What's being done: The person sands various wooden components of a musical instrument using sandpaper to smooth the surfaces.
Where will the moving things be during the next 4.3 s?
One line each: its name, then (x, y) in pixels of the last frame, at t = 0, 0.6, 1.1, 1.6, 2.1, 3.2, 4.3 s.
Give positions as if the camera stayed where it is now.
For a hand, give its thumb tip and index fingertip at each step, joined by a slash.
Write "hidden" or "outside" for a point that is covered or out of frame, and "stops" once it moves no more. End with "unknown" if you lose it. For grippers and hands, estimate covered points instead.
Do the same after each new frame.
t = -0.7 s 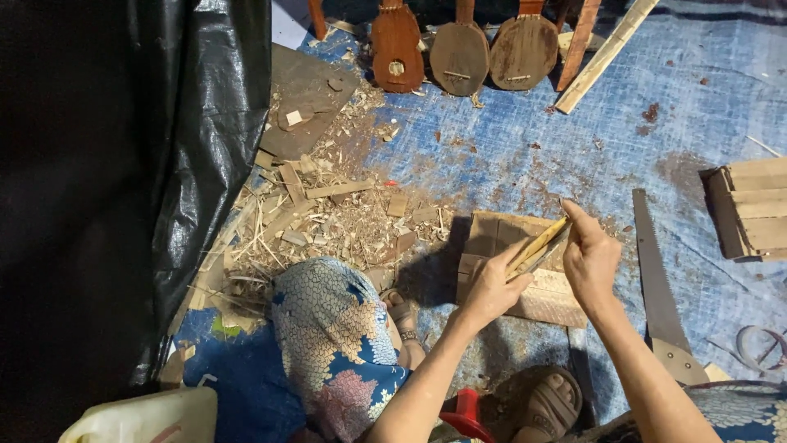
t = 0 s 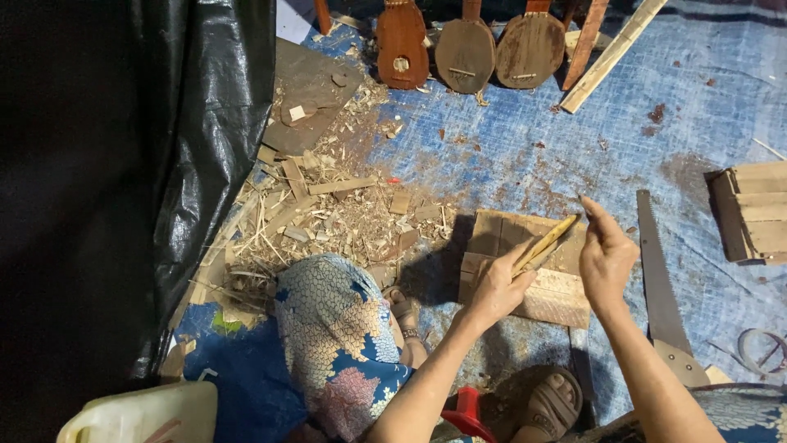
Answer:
flat yellowish wooden instrument piece: (544, 246) (541, 248) (543, 247) (535, 248) (538, 250) (539, 242) (525, 250)
small piece of sandpaper: (582, 204) (569, 204) (568, 203) (556, 206) (560, 204) (583, 210) (551, 206)
left hand: (535, 275)/(541, 243) (533, 272)/(542, 242) (536, 272)/(545, 240) (534, 270)/(542, 240) (529, 271)/(541, 239) (525, 271)/(527, 231) (523, 269)/(528, 237)
right hand: (597, 223)/(584, 199) (583, 222)/(568, 199) (583, 221)/(569, 200) (571, 227)/(557, 205) (575, 229)/(557, 201) (591, 222)/(589, 199) (566, 230)/(543, 207)

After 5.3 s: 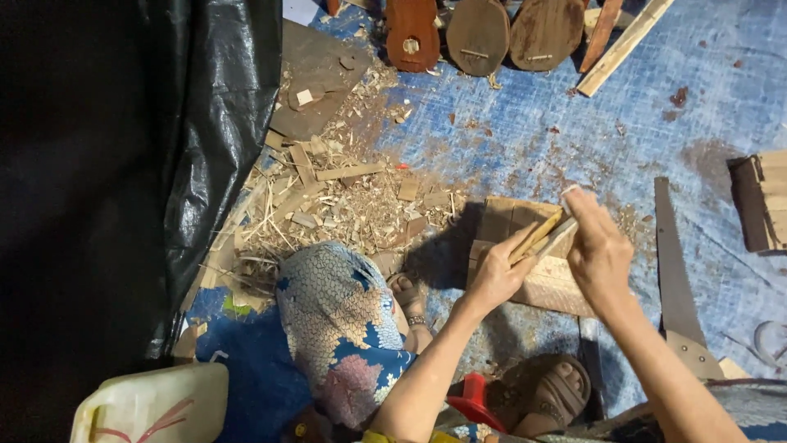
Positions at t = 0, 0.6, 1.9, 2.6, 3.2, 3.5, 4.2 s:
flat yellowish wooden instrument piece: (539, 236) (546, 235) (553, 219) (541, 239) (557, 214) (556, 215) (554, 236)
small piece of sandpaper: (569, 192) (577, 192) (525, 225) (542, 220) (526, 226) (522, 231) (581, 186)
left hand: (536, 262)/(541, 229) (539, 260)/(546, 229) (528, 259)/(533, 253) (535, 264)/(545, 240) (524, 263)/(531, 251) (525, 262)/(535, 245) (542, 266)/(550, 225)
right hand: (584, 220)/(564, 197) (595, 213)/(578, 188) (554, 242)/(525, 223) (564, 235)/(532, 219) (552, 247)/(525, 225) (548, 248)/(520, 230) (599, 202)/(583, 185)

